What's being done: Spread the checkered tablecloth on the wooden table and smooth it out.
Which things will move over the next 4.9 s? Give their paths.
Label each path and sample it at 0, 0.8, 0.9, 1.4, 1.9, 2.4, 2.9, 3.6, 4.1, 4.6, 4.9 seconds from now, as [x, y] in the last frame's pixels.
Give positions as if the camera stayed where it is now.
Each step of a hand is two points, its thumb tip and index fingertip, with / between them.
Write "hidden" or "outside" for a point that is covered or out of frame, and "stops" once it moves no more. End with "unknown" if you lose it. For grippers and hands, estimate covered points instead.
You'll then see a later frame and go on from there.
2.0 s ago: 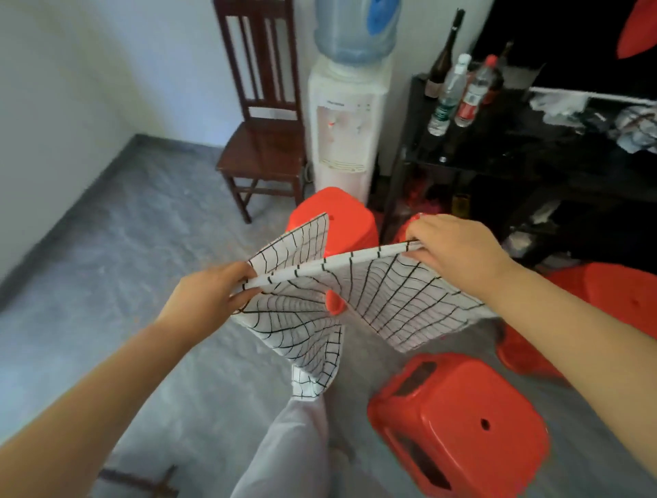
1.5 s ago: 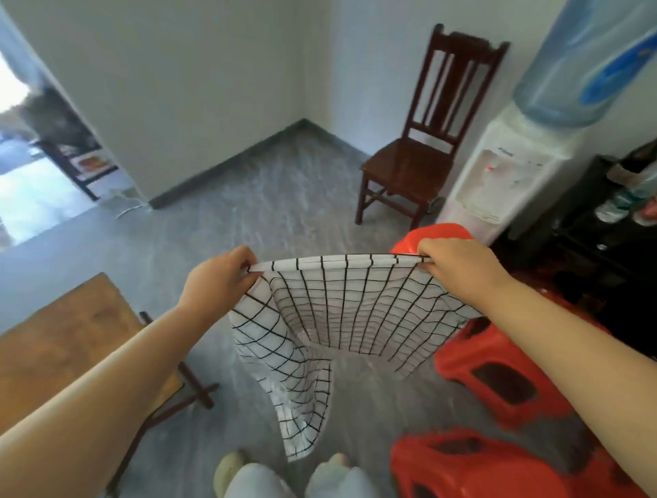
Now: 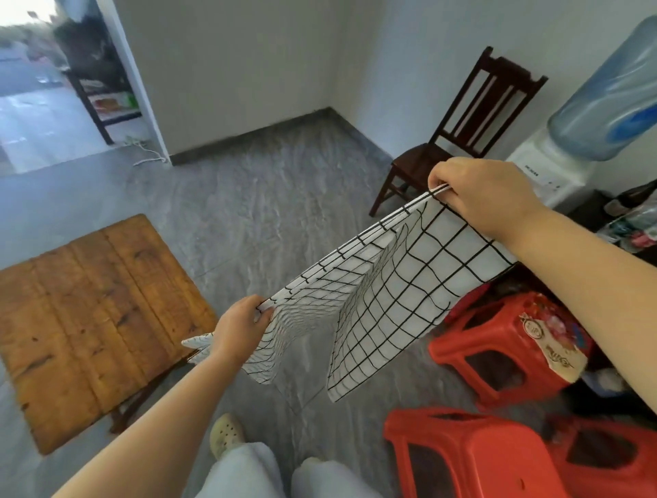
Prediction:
white checkered tablecloth: [354, 293] [234, 444] [191, 479] outside [18, 438] [66, 315] [57, 279] [92, 274] [103, 276] [99, 279] [96, 280]
left hand: [272, 306]/[268, 313] outside outside outside outside outside outside outside [29, 262]/outside [35, 263]/outside [33, 263]/outside
right hand: [439, 186]/[435, 186] [314, 317]/[345, 292] [276, 339]/[313, 311] [130, 423]/[175, 377] [126, 301]/[159, 282] [156, 206]/[150, 199] [127, 195]/[123, 194] [133, 211]/[142, 197] [127, 230]/[138, 202] [122, 228]/[134, 200] [120, 225]/[136, 198]

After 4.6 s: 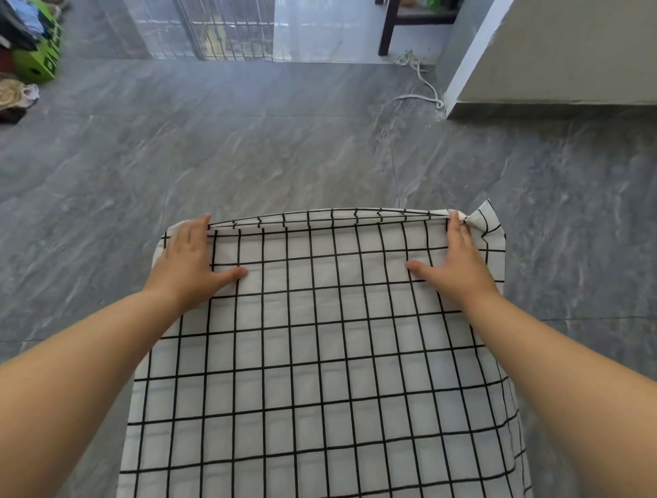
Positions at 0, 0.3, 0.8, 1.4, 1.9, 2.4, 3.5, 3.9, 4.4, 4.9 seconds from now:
white checkered tablecloth: [326, 365] [323, 364] [320, 361] [312, 370] [307, 376] [306, 379] [309, 422] [314, 402] [315, 388] [321, 388]
left hand: [245, 267]/[204, 211] [243, 264]/[204, 203] [260, 268]/[239, 227] [243, 274]/[223, 234] [245, 275]/[219, 240] [247, 276]/[223, 248] outside/[343, 487] outside outside outside
right hand: [407, 260]/[455, 208] [405, 253]/[464, 205] [383, 268]/[401, 228] [418, 256]/[435, 226] [427, 254]/[440, 233] [426, 254]/[449, 234] outside/[403, 460] outside outside outside

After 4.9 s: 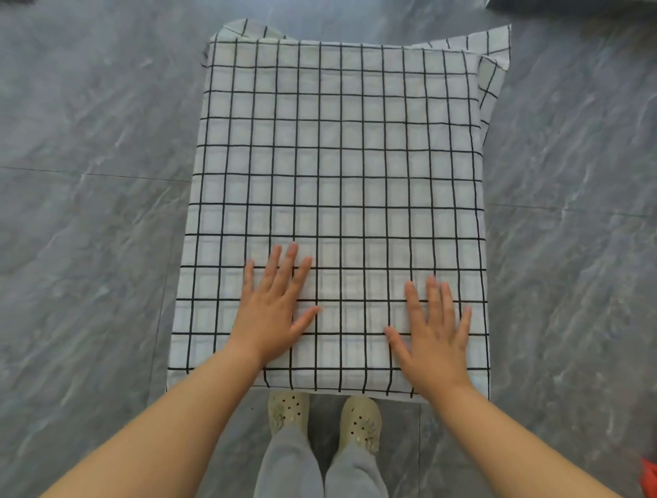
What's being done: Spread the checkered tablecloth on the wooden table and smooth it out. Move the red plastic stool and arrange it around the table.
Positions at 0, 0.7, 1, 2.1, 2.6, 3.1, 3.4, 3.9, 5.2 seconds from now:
white checkered tablecloth: [337, 211] [308, 183] stops
plain red plastic stool: hidden hidden outside outside outside outside outside [611, 270] outside
left hand: [316, 303]/[303, 255] [340, 325]/[331, 265] [539, 429]/[538, 345] outside outside outside outside outside/[643, 210] outside
right hand: [390, 323]/[413, 283] [438, 323]/[480, 285] [616, 449]/outside outside outside outside outside outside outside

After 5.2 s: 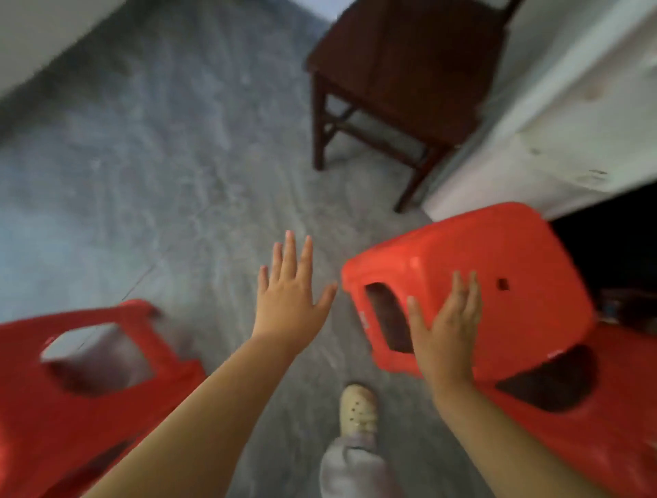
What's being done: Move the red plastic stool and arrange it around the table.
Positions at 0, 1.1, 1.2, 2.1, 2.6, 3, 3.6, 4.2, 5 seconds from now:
plain red plastic stool: [493, 287] [410, 265] [364, 243] outside outside outside outside outside outside
left hand: [336, 278]/[304, 233] [394, 211]/[354, 158] [328, 179]/[278, 129] unknown
right hand: [413, 295]/[455, 275] [456, 271]/[536, 276] [412, 233]/[498, 216] unknown

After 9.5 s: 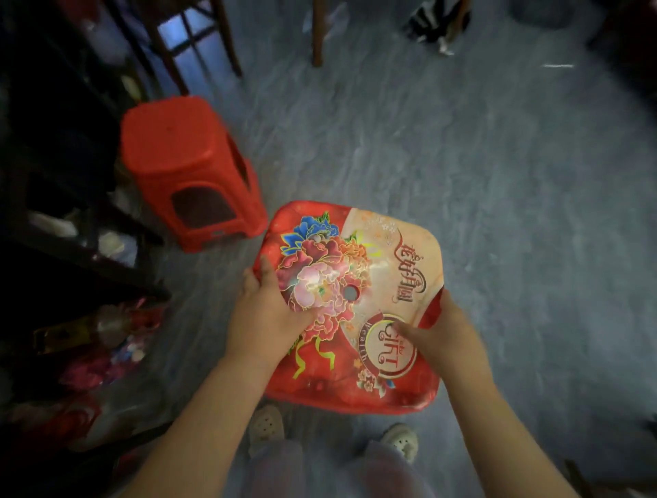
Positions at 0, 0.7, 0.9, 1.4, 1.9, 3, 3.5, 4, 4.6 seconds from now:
red stool with floral seat: [351, 303] outside outside outside outside outside outside outside outside
left hand: [323, 305]/[262, 249] outside outside outside outside outside outside outside unknown
right hand: [388, 322]/[420, 291] outside outside outside outside outside outside outside unknown

